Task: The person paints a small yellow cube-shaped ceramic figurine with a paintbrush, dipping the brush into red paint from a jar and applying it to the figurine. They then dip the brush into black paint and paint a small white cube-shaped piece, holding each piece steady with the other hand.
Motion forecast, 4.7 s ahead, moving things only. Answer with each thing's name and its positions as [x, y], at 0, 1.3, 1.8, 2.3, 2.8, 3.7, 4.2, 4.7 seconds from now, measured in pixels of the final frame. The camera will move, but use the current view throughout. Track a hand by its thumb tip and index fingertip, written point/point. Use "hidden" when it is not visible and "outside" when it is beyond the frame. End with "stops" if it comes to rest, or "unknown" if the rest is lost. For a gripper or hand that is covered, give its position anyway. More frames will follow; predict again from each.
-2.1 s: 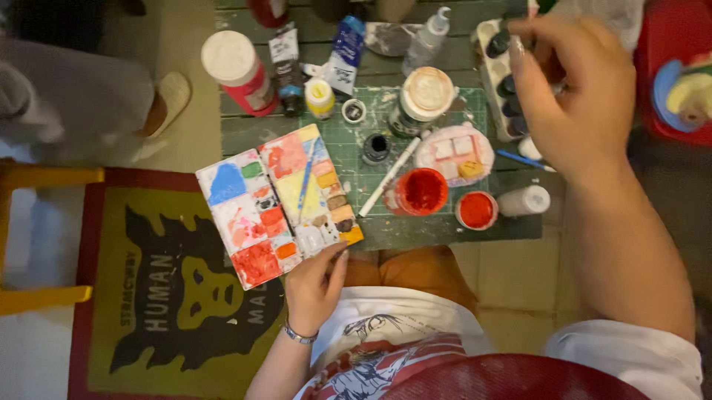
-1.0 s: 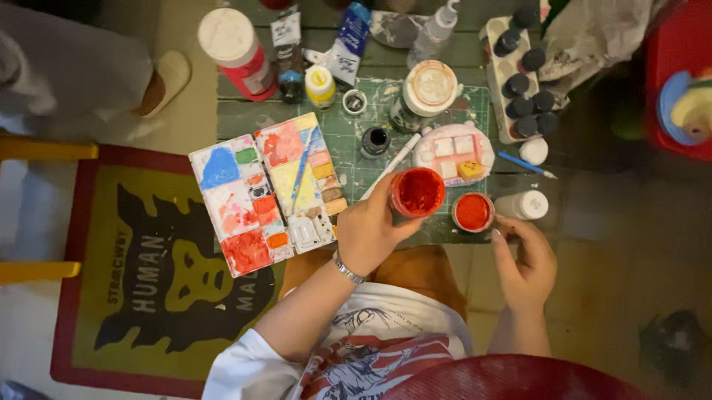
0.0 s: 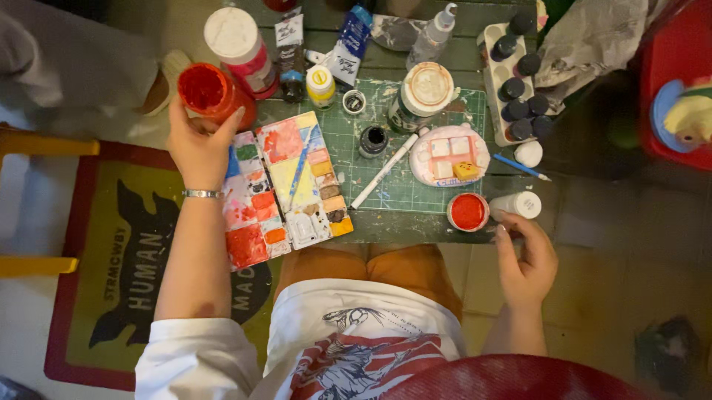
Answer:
red paint jar: [214, 96] [401, 254] [403, 261] [405, 269] [394, 260] [402, 233] [404, 225] [516, 121]
white jar lid with red paint inside: [467, 212] [449, 248] [433, 263] [434, 273] [426, 269] [443, 252] [445, 240] [574, 115]
left hand: [237, 114]/[188, 90] [401, 279]/[391, 228] [407, 285]/[409, 234] [401, 298]/[420, 246] [395, 286]/[411, 242] [412, 252]/[436, 238] [413, 241]/[437, 227] [403, 252]/[405, 227]
right hand: [500, 231]/[508, 215] [436, 266]/[462, 237] [425, 292]/[433, 241] [433, 277]/[436, 245] [427, 299]/[434, 241] [448, 240]/[443, 226] [435, 242]/[452, 218] [545, 124]/[591, 92]

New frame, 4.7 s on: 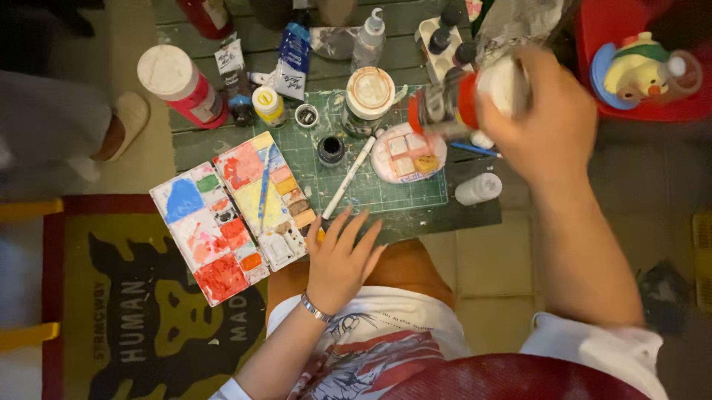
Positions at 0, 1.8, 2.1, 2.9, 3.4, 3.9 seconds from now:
red paint jar: [454, 103] [409, 64] stops
white jar lid with red paint inside: [503, 89] [412, 48] stops
left hand: [380, 246]/[377, 222] [394, 239]/[393, 224] [396, 243]/[396, 231] stops
right hand: [483, 102]/[515, 65] outside outside outside unknown

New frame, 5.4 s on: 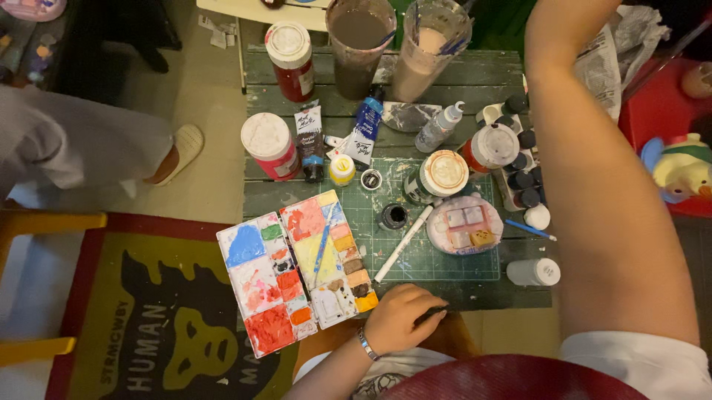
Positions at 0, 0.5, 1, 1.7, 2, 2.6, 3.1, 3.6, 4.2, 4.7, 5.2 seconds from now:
thin blue-handled paintbrush: hidden hidden hidden [478, 55] [490, 63] hidden hidden [490, 73] [656, 264] [584, 331] [597, 356]
left hand: [439, 317]/[442, 305] [439, 317]/[442, 305] [440, 317]/[443, 306] [439, 315]/[441, 303] [439, 316]/[442, 305] [438, 317]/[441, 304] [439, 317]/[441, 304] [439, 314]/[441, 303] [430, 302]/[430, 294] [408, 261]/[398, 240] [398, 227]/[382, 197]

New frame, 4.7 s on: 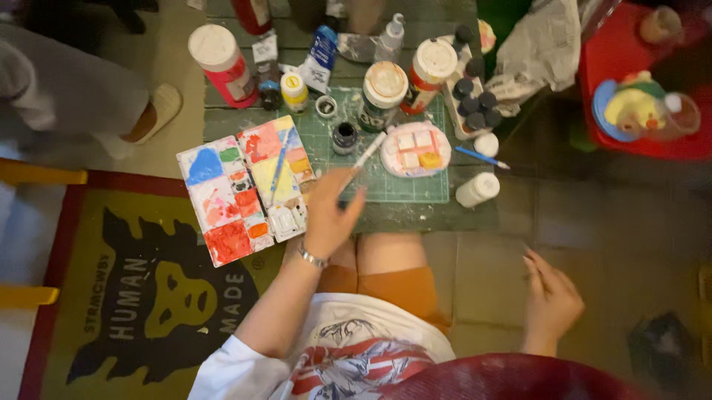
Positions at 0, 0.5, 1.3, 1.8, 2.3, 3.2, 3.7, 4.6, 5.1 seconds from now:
thin blue-handled paintbrush: [534, 264] [538, 276] [427, 316] [427, 320] [474, 305] [465, 306] [460, 305] [455, 300] [454, 304]
small black paint bottle: [344, 137] [346, 145] [385, 241] [385, 243] [385, 246] [379, 241] [378, 244] [378, 239] [377, 237]
left hand: [364, 190]/[354, 171] [357, 162]/[340, 130] [384, 258]/[378, 228] [384, 260]/[377, 229] [390, 265]/[376, 230] [382, 255]/[370, 222] [389, 256]/[373, 226] [389, 250]/[368, 221] [387, 248]/[365, 219]
right hand: [529, 263]/[535, 253] [545, 311]/[548, 300] [426, 348]/[432, 331] [424, 349]/[441, 343] [528, 341]/[512, 331] [507, 342]/[521, 319] [500, 344]/[509, 323] [494, 341]/[485, 325] [490, 348]/[485, 327]

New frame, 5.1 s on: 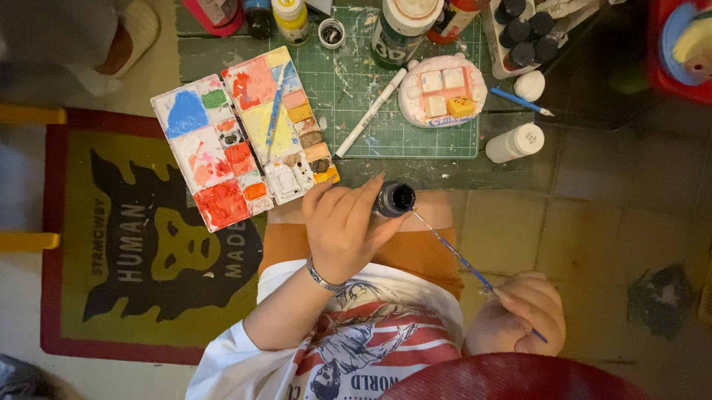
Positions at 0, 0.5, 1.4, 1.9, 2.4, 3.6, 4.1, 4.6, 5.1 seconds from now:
thin blue-handled paintbrush: [477, 274] [473, 276] [563, 248] [569, 262] [560, 271] [545, 263] [479, 245] [469, 260] [482, 232]
small black paint bottle: [394, 199] [393, 198] [339, 88] [341, 96] stops
small white ceramic cube: [435, 107] [435, 107] [435, 107] [435, 107] [435, 107] [414, 170] [418, 177] stops
left hand: [403, 208]/[379, 177] [401, 206]/[379, 176] [353, 104]/[326, 70] [366, 140]/[338, 116] [425, 130]/[423, 94] [407, 188]/[402, 160] [412, 197]/[412, 167] [415, 204]/[417, 173] [416, 206]/[414, 175]
right hand: [517, 326]/[511, 300] [512, 319]/[503, 300] [575, 289]/[577, 291] [616, 304]/[593, 297] [626, 331]/[583, 317] [573, 297]/[572, 286] [491, 260]/[489, 257] [476, 283]/[485, 271] [512, 248]/[504, 247]

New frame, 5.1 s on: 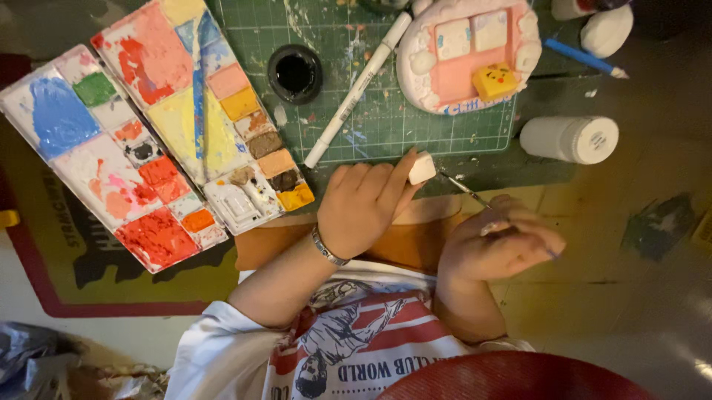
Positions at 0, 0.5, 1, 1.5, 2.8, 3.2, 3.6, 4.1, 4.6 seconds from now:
thin blue-handled paintbrush: [497, 212] [428, 200] [379, 161] [383, 167] [507, 199] [506, 212] stops
small white ceramic cube: [422, 169] [424, 157] hidden hidden [408, 149] [410, 152] [412, 153] [409, 157] [410, 158]
left hand: [416, 185]/[414, 149] [405, 181]/[414, 141] [399, 179]/[398, 167] [399, 181]/[399, 169] [405, 168]/[399, 137] [405, 168]/[401, 142] [410, 170]/[400, 141] stops
right hand: [534, 238]/[522, 231] [438, 224]/[452, 217] [377, 169]/[378, 156] [389, 174]/[389, 171] [545, 218]/[520, 193] [519, 222]/[514, 203] [524, 223]/[513, 204] [536, 225]/[521, 205] [528, 225]/[515, 205]

